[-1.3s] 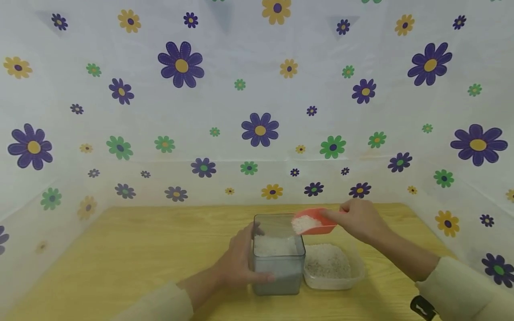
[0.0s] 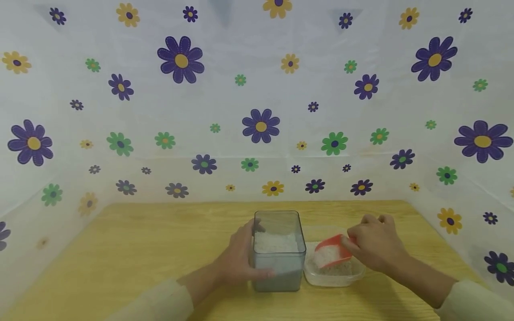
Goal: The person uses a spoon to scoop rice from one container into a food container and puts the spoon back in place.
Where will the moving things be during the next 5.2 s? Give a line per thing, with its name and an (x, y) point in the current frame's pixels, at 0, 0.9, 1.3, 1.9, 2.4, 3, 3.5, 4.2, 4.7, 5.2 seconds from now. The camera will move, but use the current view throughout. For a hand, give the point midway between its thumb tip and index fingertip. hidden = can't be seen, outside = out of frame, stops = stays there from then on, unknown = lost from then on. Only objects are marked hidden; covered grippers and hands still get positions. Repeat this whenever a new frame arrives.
red plastic scoop: (334, 251) (331, 249) (330, 234) (302, 216) (279, 225) (278, 239) (276, 238) (275, 238) (277, 233) (290, 216)
right hand: (336, 239) (332, 229) (332, 217) (309, 201) (279, 209) (274, 228) (271, 225) (272, 222) (278, 216) (294, 206)

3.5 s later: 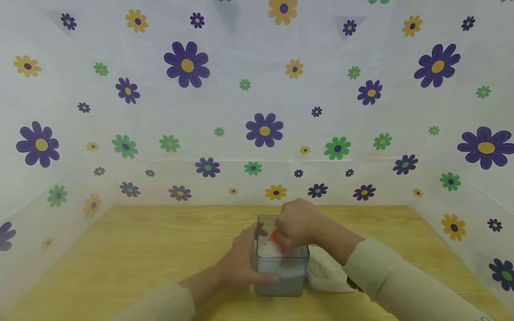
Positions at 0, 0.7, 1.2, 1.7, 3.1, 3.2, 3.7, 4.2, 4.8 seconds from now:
red plastic scoop: (279, 242) (278, 242) (280, 236) (293, 220) (362, 257) (362, 257) (350, 246) (308, 216) (278, 248)
right hand: (274, 228) (275, 225) (281, 219) (297, 210) (361, 242) (359, 240) (348, 228) (312, 200) (274, 235)

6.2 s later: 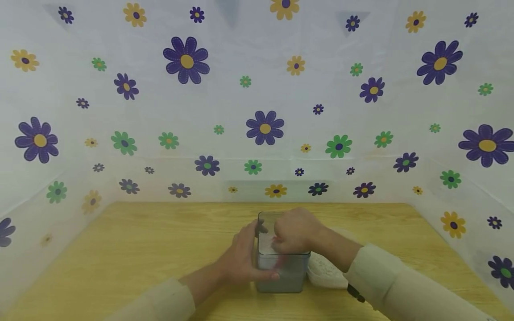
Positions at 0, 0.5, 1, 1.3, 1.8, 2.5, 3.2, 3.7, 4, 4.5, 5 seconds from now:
red plastic scoop: (279, 253) (279, 251) (278, 249) (277, 246) (277, 241) (287, 234) (309, 216) (343, 231) (348, 254) (347, 259) (335, 253)
right hand: (273, 236) (274, 235) (274, 235) (277, 232) (284, 228) (298, 226) (313, 213) (348, 226) (350, 242) (346, 243) (332, 239)

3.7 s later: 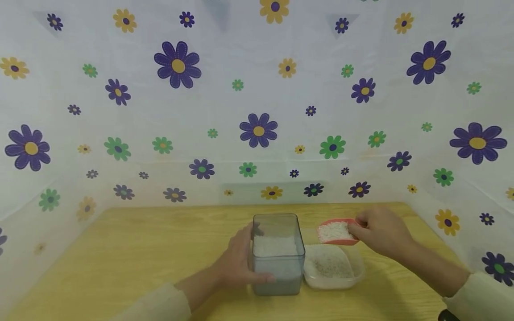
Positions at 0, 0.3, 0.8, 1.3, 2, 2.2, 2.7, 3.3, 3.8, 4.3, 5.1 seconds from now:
red plastic scoop: (338, 232) (343, 254) (342, 259) (331, 254) (333, 251) (335, 252) (331, 246) (333, 252) (336, 253) (338, 253) (337, 244)
right hand: (343, 226) (345, 242) (341, 244) (328, 239) (331, 233) (331, 233) (328, 230) (323, 235) (330, 234) (324, 231) (330, 222)

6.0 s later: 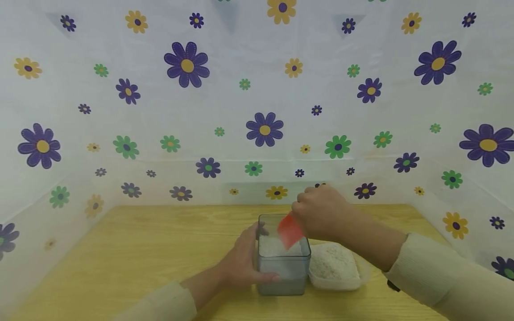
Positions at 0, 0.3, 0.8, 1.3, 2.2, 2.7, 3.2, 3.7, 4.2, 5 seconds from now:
red plastic scoop: (292, 230) (282, 245) (278, 251) (276, 250) (278, 245) (277, 244) (279, 245) (281, 245) (284, 244) (300, 221)
right hand: (290, 215) (280, 231) (274, 238) (276, 236) (278, 230) (282, 229) (282, 231) (284, 231) (286, 231) (304, 213)

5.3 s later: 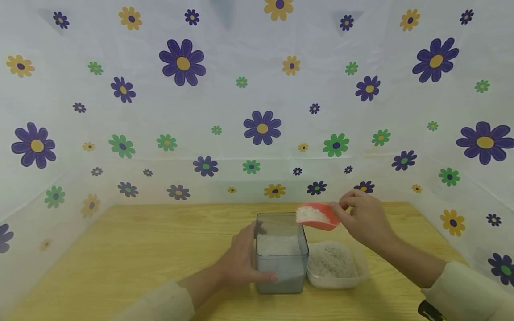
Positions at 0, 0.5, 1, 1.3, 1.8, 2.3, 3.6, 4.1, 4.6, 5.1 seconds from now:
red plastic scoop: (319, 216) (336, 235) (331, 250) (330, 253) (335, 262) (336, 263) (328, 231) (289, 213) (285, 232) (280, 250)
right hand: (321, 209) (335, 229) (334, 241) (334, 241) (336, 247) (336, 248) (322, 208) (287, 192) (265, 235) (262, 235)

